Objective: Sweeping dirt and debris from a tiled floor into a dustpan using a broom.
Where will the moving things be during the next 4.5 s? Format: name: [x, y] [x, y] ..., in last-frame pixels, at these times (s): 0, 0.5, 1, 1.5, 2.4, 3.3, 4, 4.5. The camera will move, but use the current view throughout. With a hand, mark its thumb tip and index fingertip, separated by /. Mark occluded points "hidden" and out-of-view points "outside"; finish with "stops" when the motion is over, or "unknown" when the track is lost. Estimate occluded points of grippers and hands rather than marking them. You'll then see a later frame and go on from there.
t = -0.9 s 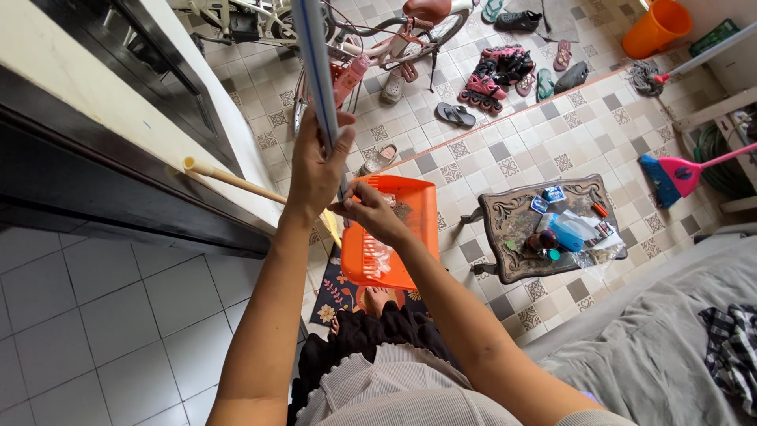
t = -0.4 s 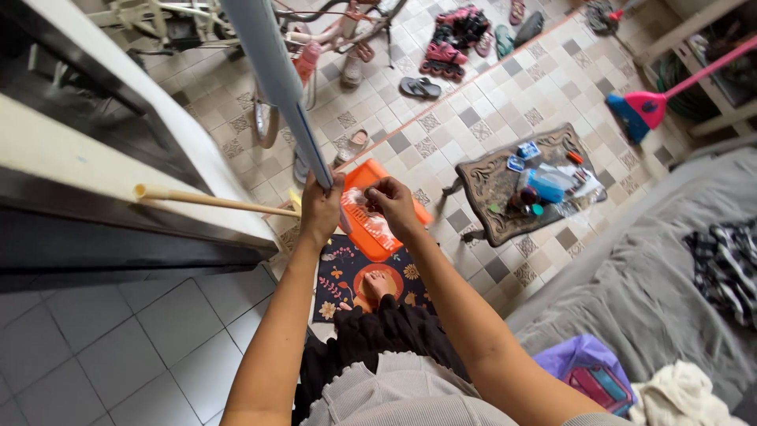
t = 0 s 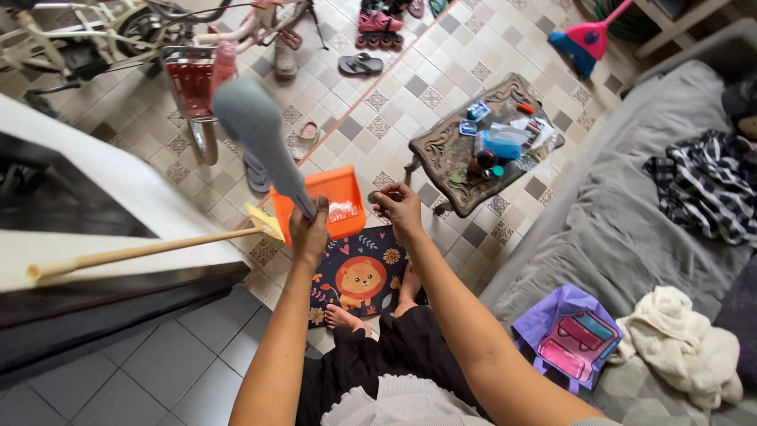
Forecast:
orange dustpan with long grey-blue handle: [325, 204] [363, 177] [385, 129] [394, 94] [388, 152] [367, 224] [274, 226] [277, 206]
yellow straw broom with wooden handle: [189, 243] [189, 243] [189, 243] [189, 243] [189, 243] [275, 205] [265, 171] [325, 128]
small silver coin: [374, 198] [427, 194] [446, 183] [439, 153] hidden hidden hidden hidden
left hand: [325, 196]/[322, 210] [358, 188]/[349, 198] [381, 153]/[373, 165] [391, 123]/[385, 132] [397, 187]/[390, 182] [342, 246]/[335, 257] [241, 254]/[229, 262] [221, 206]/[206, 201]
right hand: [377, 193]/[382, 191] [432, 192]/[433, 190] [449, 179]/[449, 179] [441, 153]/[442, 153] [410, 155]/[388, 135] [292, 208]/[294, 214] [228, 185]/[224, 177] [302, 103]/[305, 105]

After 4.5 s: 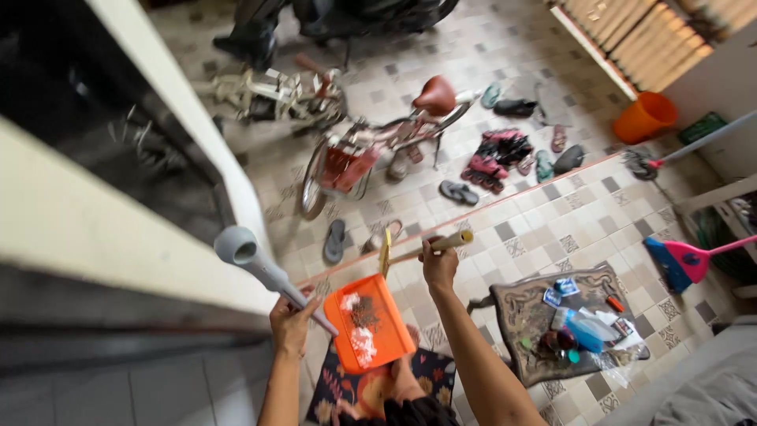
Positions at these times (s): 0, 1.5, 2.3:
orange dustpan with long grey-blue handle: [365, 322] [569, 125] [620, 97]
yellow straw broom with wooden handle: [416, 252] [648, 121] [699, 101]
left hand: [319, 301]/[309, 291] [570, 73]/[567, 69] [628, 55]/[628, 51]
right hand: [426, 242]/[428, 243] [681, 106]/[682, 111] [719, 92]/[720, 95]

